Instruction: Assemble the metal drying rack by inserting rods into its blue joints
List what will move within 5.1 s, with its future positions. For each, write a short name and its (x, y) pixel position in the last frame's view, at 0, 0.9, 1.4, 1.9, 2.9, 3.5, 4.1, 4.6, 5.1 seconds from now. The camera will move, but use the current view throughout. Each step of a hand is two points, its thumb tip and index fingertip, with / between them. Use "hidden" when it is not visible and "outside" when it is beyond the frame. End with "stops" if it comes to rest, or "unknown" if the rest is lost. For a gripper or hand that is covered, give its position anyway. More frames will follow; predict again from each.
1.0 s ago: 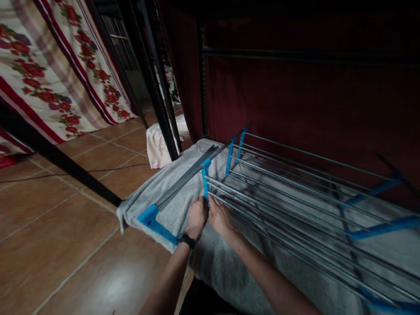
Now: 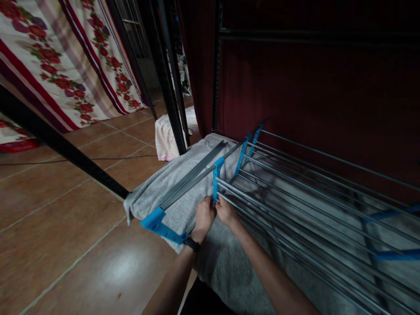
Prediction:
metal drying rack with blue joints: (295, 201) (296, 200) (295, 201) (299, 203) (311, 209) (307, 212) (307, 212) (307, 212) (312, 213)
left hand: (211, 205)/(215, 201) (212, 208)/(214, 205) (212, 206)/(215, 205) (213, 207)/(216, 202) (216, 172)/(217, 168) (217, 172)/(219, 165) (219, 173)/(220, 166) (221, 175)/(220, 168) (251, 173)/(245, 158)
right hand: (218, 204)/(212, 193) (218, 205)/(214, 192) (218, 207)/(214, 196) (218, 208)/(213, 195) (260, 202)/(250, 188) (262, 201)/(251, 187) (262, 200)/(250, 187) (261, 200)/(251, 188) (297, 246)/(287, 223)

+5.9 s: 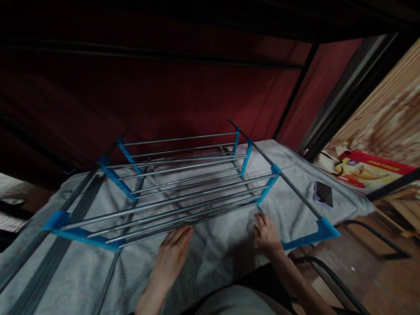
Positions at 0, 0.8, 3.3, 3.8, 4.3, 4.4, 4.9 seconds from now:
left hand: (188, 238)/(196, 231) (184, 244)/(191, 238) unknown
right hand: (257, 227)/(253, 215) (258, 216)/(261, 205) (248, 143)/(247, 145) stops

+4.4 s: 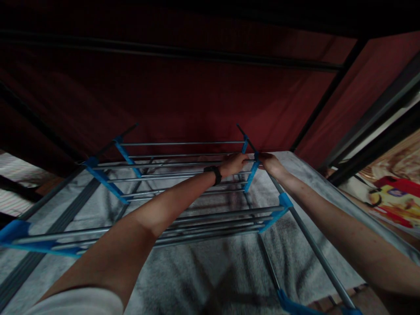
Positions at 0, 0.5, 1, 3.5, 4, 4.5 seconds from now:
metal drying rack with blue joints: (189, 199) (189, 200) (188, 199) (199, 195) (191, 198) (191, 199)
left hand: (247, 163)/(248, 164) (247, 162)/(251, 162) (247, 163)/(254, 160) (209, 168)/(218, 158) (74, 172)/(85, 168) (84, 187)/(90, 182)
right hand: (256, 156)/(252, 160) (257, 157)/(254, 160) (256, 157)/(252, 159) (259, 164)/(258, 167) (259, 166)/(257, 166) (259, 159)/(256, 161)

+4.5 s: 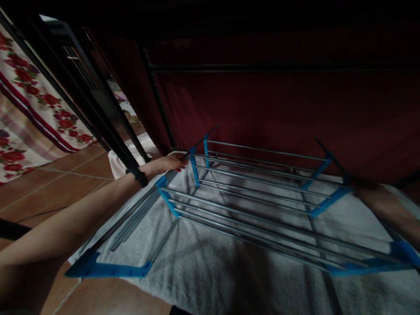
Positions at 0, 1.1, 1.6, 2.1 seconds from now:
metal drying rack with blue joints: (249, 199) (246, 191) (242, 192) (242, 192)
left hand: (192, 164)/(192, 161) (197, 184)/(198, 179) (200, 183)/(199, 180) (202, 181)/(198, 181)
right hand: (353, 182)/(345, 183) (227, 189)/(221, 182) (216, 186)/(215, 188) (216, 185)/(216, 187)

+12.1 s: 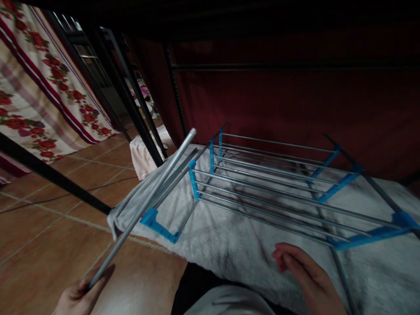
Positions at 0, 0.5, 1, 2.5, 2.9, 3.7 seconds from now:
gray metal rod: hidden (202, 273) (263, 265) (257, 241) (260, 242) (256, 244)
right hand: (286, 256)/(276, 251) (276, 254)/(270, 241) (299, 275)/(296, 271) unknown

